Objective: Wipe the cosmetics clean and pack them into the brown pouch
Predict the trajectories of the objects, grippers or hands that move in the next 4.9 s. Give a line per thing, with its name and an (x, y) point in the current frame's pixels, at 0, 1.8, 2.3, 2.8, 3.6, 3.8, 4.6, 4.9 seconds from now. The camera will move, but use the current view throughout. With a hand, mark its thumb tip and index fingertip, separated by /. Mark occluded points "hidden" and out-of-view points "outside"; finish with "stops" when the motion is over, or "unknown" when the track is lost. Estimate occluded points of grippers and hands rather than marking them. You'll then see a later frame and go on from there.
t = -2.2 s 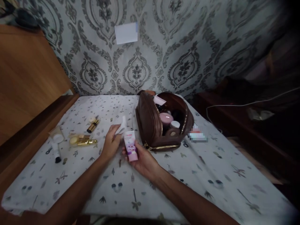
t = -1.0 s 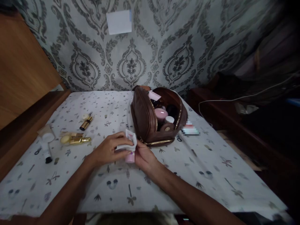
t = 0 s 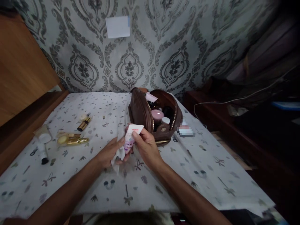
pink and white cream tube: (131, 139) (129, 141) (162, 132) (174, 106) (153, 102) stops
white wipe: (118, 156) (115, 131) (152, 122) (157, 122) (154, 126) (154, 127) (134, 129) (122, 130)
left hand: (127, 137)/(129, 147) (109, 112)/(120, 120) (146, 133)/(144, 134) (149, 129)/(156, 121) (149, 131)/(157, 121) (150, 131)/(157, 121) (130, 138)/(137, 130) (115, 135)/(119, 134)
right hand: (132, 132)/(128, 128) (143, 149)/(141, 159) (177, 139)/(171, 149) (178, 97)/(182, 107) (158, 101)/(154, 93) (156, 102)/(153, 95) (168, 117)/(166, 128) (124, 152)/(125, 159)

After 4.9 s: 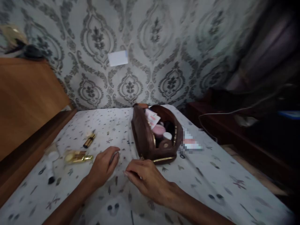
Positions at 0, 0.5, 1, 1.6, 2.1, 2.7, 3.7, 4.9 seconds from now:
white wipe: (124, 148) (108, 151) (96, 152) hidden hidden hidden (122, 160) (118, 174)
small black and gold bottle: (89, 141) (89, 141) (89, 141) (89, 141) (89, 141) hidden hidden (122, 154)
left hand: (117, 154)/(121, 153) (107, 152)/(106, 160) (99, 148)/(98, 153) (58, 147)/(48, 153) (66, 149)/(58, 151) unknown
right hand: (126, 172)/(127, 180) (105, 163)/(106, 167) (105, 166)/(105, 169) (109, 168)/(109, 170) (108, 169)/(109, 171) (111, 170)/(110, 172) (119, 153)/(117, 162) (125, 155)/(122, 155)

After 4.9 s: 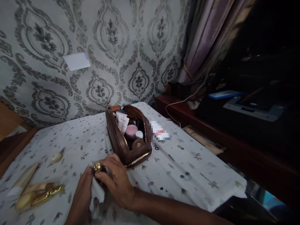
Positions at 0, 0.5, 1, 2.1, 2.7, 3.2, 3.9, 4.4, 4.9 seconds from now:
white wipe: (97, 191) (79, 192) (82, 180) (84, 188) (92, 180) (120, 165) hidden hidden (121, 150)
small black and gold bottle: (97, 167) (88, 182) (94, 176) (94, 182) (101, 171) (152, 138) (144, 121) (130, 127) (127, 128)
left hand: (92, 171)/(94, 166) (84, 163)/(92, 165) (91, 173)/(87, 167) (82, 175)/(83, 170) (103, 179)/(100, 177) (123, 162)/(128, 147) (114, 157)/(122, 141) unknown
right hand: (95, 171)/(93, 172) (86, 187)/(86, 180) (88, 185)/(99, 179) (81, 199)/(91, 187) (100, 170)/(103, 173) (157, 135)/(153, 136) (146, 125)/(143, 124) (128, 132)/(131, 136) (126, 133)/(130, 137)

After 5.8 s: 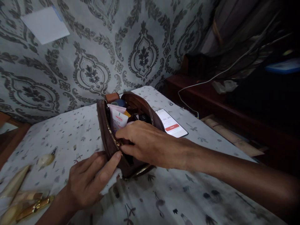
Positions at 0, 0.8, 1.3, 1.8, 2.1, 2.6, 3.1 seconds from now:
white wipe: (112, 181) (108, 177) (104, 177) (91, 186) (76, 206) (15, 221) (38, 208)
shiny gold tube: (36, 207) (36, 207) (36, 207) (36, 207) (36, 207) (36, 207) (45, 200)
left hand: (107, 169)/(119, 152) (111, 168)/(116, 148) (104, 172)/(108, 152) (95, 182)/(99, 166) (83, 200)/(83, 203) (23, 216)/(29, 212) (36, 213)/(40, 199)
right hand: (122, 144)/(125, 149) (126, 144)/(128, 148) (128, 143)/(128, 149) (114, 188)/(110, 190) outside outside outside

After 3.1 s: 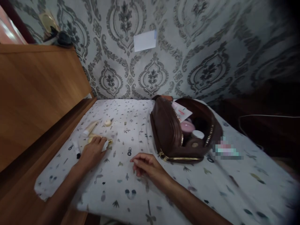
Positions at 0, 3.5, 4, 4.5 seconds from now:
white wipe: (105, 145) hidden (155, 144) (175, 137)
shiny gold tube: (109, 143) (150, 148) (196, 135) (209, 121)
right hand: (133, 159)/(130, 162) (156, 153)/(151, 143) (221, 139)/(213, 131) (222, 119)/(225, 115)

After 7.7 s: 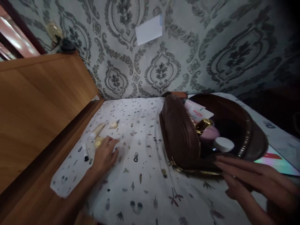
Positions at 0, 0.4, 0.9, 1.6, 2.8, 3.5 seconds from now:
white wipe: (114, 150) (112, 151) (108, 152) (124, 164) hidden (132, 173)
slim beige makeup tube: (100, 139) (97, 139) (127, 158) (135, 174) (142, 172) (143, 164)
left hand: (115, 148)/(119, 142) (107, 145)/(113, 143) (116, 140)/(118, 139) (127, 135)/(132, 151) unknown

